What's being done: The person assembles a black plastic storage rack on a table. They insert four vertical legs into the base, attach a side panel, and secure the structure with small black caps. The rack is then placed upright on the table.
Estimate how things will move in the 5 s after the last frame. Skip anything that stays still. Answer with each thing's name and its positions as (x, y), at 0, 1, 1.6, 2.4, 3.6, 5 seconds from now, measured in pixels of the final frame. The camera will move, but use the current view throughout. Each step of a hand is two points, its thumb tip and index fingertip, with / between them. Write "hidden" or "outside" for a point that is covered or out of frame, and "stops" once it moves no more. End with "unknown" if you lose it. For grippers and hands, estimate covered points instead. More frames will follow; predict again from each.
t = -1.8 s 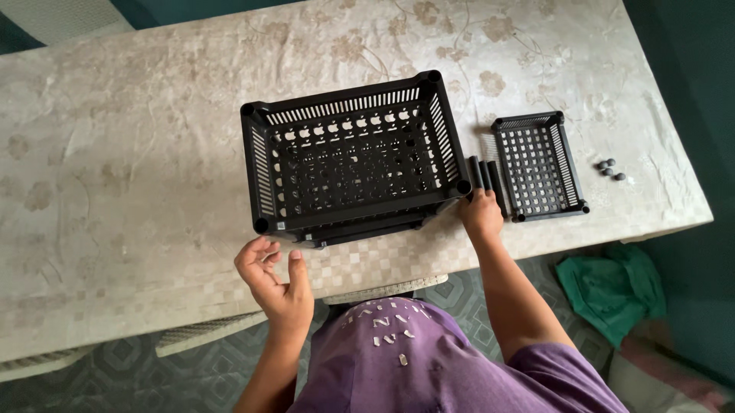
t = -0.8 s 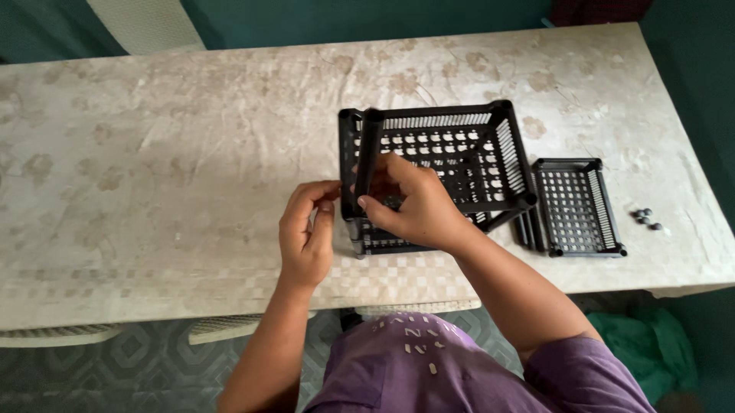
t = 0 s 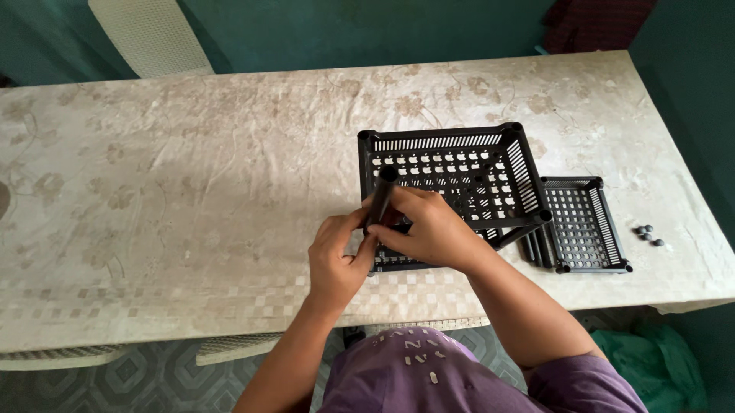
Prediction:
black plastic basket rack: (450, 193) (447, 193) (451, 193) (452, 189) (435, 196) (392, 209)
black plastic tube leg: (381, 201) (367, 208) (369, 209) (370, 209) (316, 229) (316, 229)
black plastic tube leg: (528, 248) (528, 248) (528, 248) (528, 248) (531, 240) (583, 206)
left hand: (373, 231)/(366, 211) (372, 233)/(356, 212) (378, 232)/(358, 211) (380, 234)/(369, 227) (395, 290)/(387, 285) (461, 270)/(457, 259)
right hand: (374, 232)/(369, 202) (363, 228)/(363, 205) (372, 224)/(363, 193) (363, 227)/(375, 204) (531, 260)/(538, 248) (548, 222)/(549, 206)

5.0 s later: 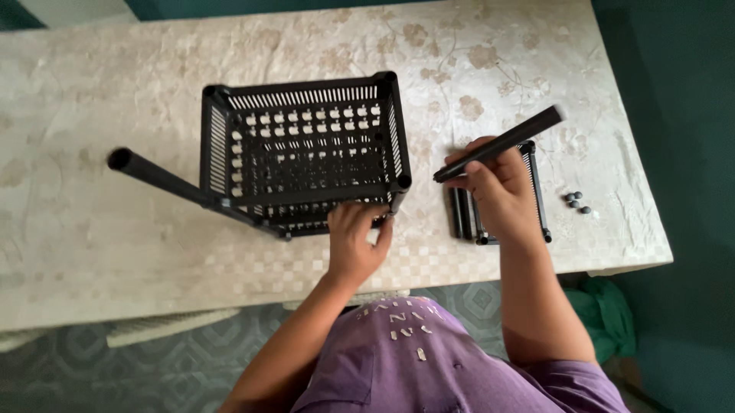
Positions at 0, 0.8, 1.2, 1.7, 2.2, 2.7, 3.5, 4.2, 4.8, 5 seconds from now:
black plastic basket rack: (308, 158) (309, 156) (311, 161) (311, 161) (310, 157) (309, 159) (308, 155) (348, 123) (346, 131) (348, 135)
black plastic tube leg: (498, 145) (435, 128) (425, 152) (416, 163) (412, 161) (413, 164) (412, 167) (288, 188) stops
black plastic tube leg: (456, 213) (456, 213) (456, 213) (456, 213) (456, 213) (456, 213) (456, 213) (456, 213) (457, 196) (452, 186)
left hand: (390, 220)/(385, 209) (410, 193)/(399, 186) (408, 197)/(393, 189) (405, 196)/(388, 190) (403, 195)/(386, 188) (403, 195)/(391, 187) (412, 202)/(395, 183) (333, 199)/(325, 168) (327, 216)/(327, 194) (330, 220)/(328, 197)
right hand: (469, 165)/(471, 147) (422, 169)/(430, 148) (413, 182)/(416, 157) (412, 185)/(408, 163) (407, 186)/(410, 165) (406, 187)/(410, 166) (440, 162)/(428, 146) (466, 197)/(468, 191) (453, 222)/(464, 220) (445, 211)/(452, 213)

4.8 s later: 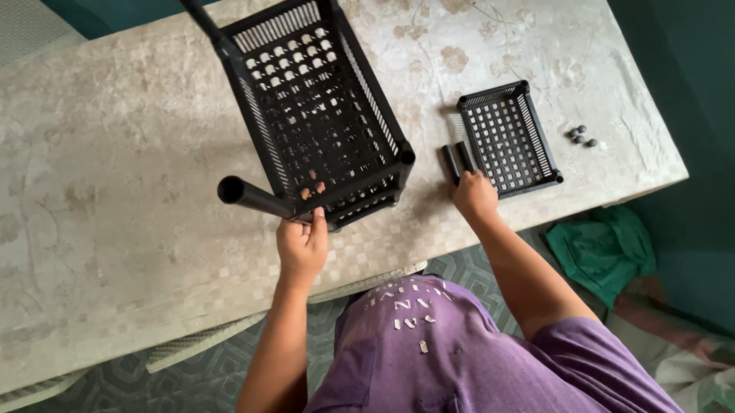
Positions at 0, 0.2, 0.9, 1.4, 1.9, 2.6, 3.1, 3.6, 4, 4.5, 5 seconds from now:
black plastic basket rack: (322, 117) (325, 121) (317, 122) (321, 123) (325, 122) (326, 119) (325, 116) (327, 121) (327, 115) (372, 135) (365, 136)
black plastic tube leg: (451, 165) (444, 157) (470, 125) (438, 134) (414, 161) (416, 167) (418, 163) (419, 167) (417, 154) (275, 175) (215, 211)
left hand: (320, 210)/(315, 189) (325, 214)/(318, 191) (411, 201)/(396, 189) (399, 191)/(390, 167) (414, 185)/(398, 170) (421, 188)/(395, 190) (423, 185)/(398, 186) (426, 185)/(396, 190) (428, 179)/(397, 178) (327, 208)/(311, 197) (308, 201)/(276, 181)
right hand: (454, 188)/(465, 183) (444, 179)/(451, 179) (448, 129)/(449, 103) (419, 156)/(421, 126) (403, 172)/(428, 150) (420, 191)/(410, 148) (415, 194)/(409, 150) (416, 182)/(407, 159) (443, 158)/(438, 116) (461, 135)/(475, 109) (442, 159)/(451, 156)

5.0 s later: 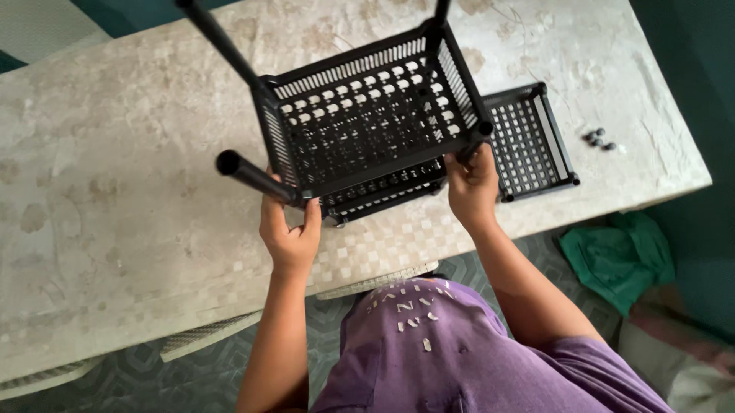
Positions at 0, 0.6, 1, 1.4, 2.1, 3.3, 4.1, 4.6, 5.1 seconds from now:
black plastic basket rack: (370, 128) (343, 138) (343, 138) (339, 147) (344, 151) (342, 150) (339, 148) (342, 151) (343, 155)
black plastic tube leg: hidden (464, 158) (474, 157) (557, 125) (525, 147) (498, 154) (533, 150) (541, 151) (524, 154)
left hand: (313, 194)/(281, 175) (370, 249)/(367, 242) (417, 230)/(427, 223) (435, 169)/(430, 158) (456, 175)/(444, 152) (455, 175)/(436, 170) (455, 177)/(437, 172) stops
right hand: (448, 153)/(458, 150) (465, 180)/(464, 175) (469, 161)/(478, 140) (502, 120)/(518, 87) (479, 143)/(481, 115) (449, 159)/(468, 133) (461, 158)/(464, 135) (459, 161)/(462, 136) (482, 170)/(490, 143)

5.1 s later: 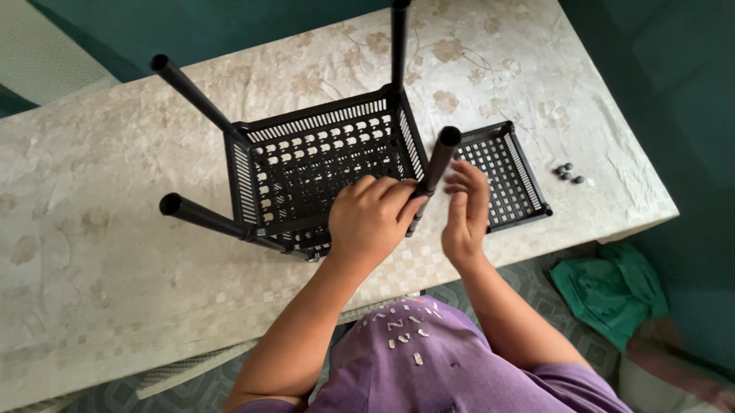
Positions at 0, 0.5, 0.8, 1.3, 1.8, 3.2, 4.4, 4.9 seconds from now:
black plastic basket rack: (325, 172) (318, 176) (325, 169) (241, 162) (255, 208) (276, 235) (280, 229) (282, 233)
black perforated plastic tray: (501, 178) (495, 177) (489, 176) (468, 184) (452, 173) (417, 198) stops
left hand: (424, 197)/(413, 189) (386, 254)/(377, 225) (319, 197)/(319, 183) (233, 168)/(192, 141) (282, 195)/(220, 141) (347, 211)/(324, 174) (421, 264)/(417, 250) (422, 268)/(416, 253)
right hand: (454, 189)/(461, 164) (473, 224)/(479, 218) (481, 215)/(484, 211) (492, 215)/(484, 211) (485, 209)/(477, 203) (438, 238)/(430, 234) (437, 246)/(431, 242) (438, 247)/(433, 242)

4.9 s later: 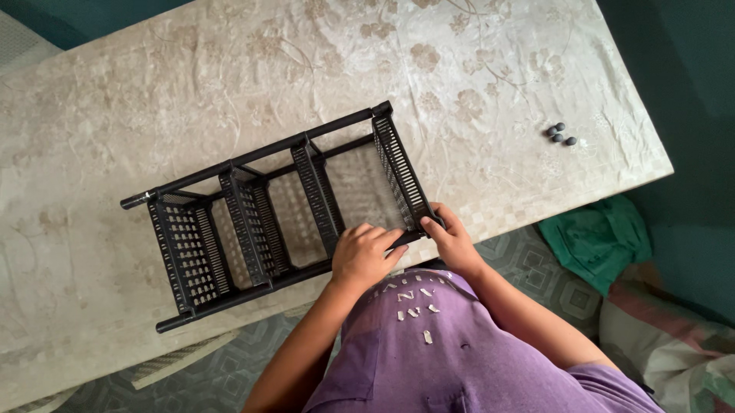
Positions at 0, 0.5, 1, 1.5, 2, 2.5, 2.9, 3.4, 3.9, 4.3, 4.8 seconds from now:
left hand: (406, 247)/(400, 231) (407, 247)/(401, 230) (412, 247)/(405, 232) (411, 247)/(400, 238) (412, 256)/(401, 234) (413, 253)/(397, 239) (399, 250)/(385, 250) (394, 253)/(380, 248) (387, 258)/(379, 240) (387, 261)/(378, 247) (385, 248)/(374, 243)
right hand: (424, 219)/(418, 213) (424, 218)/(418, 211) (423, 219)/(417, 212) (428, 207)/(413, 211) (423, 208)/(413, 216) (423, 210)/(414, 218) (421, 210)/(412, 219) (423, 209)/(411, 215) (441, 194)/(420, 178) (433, 196)/(413, 177) (419, 200)/(403, 192)

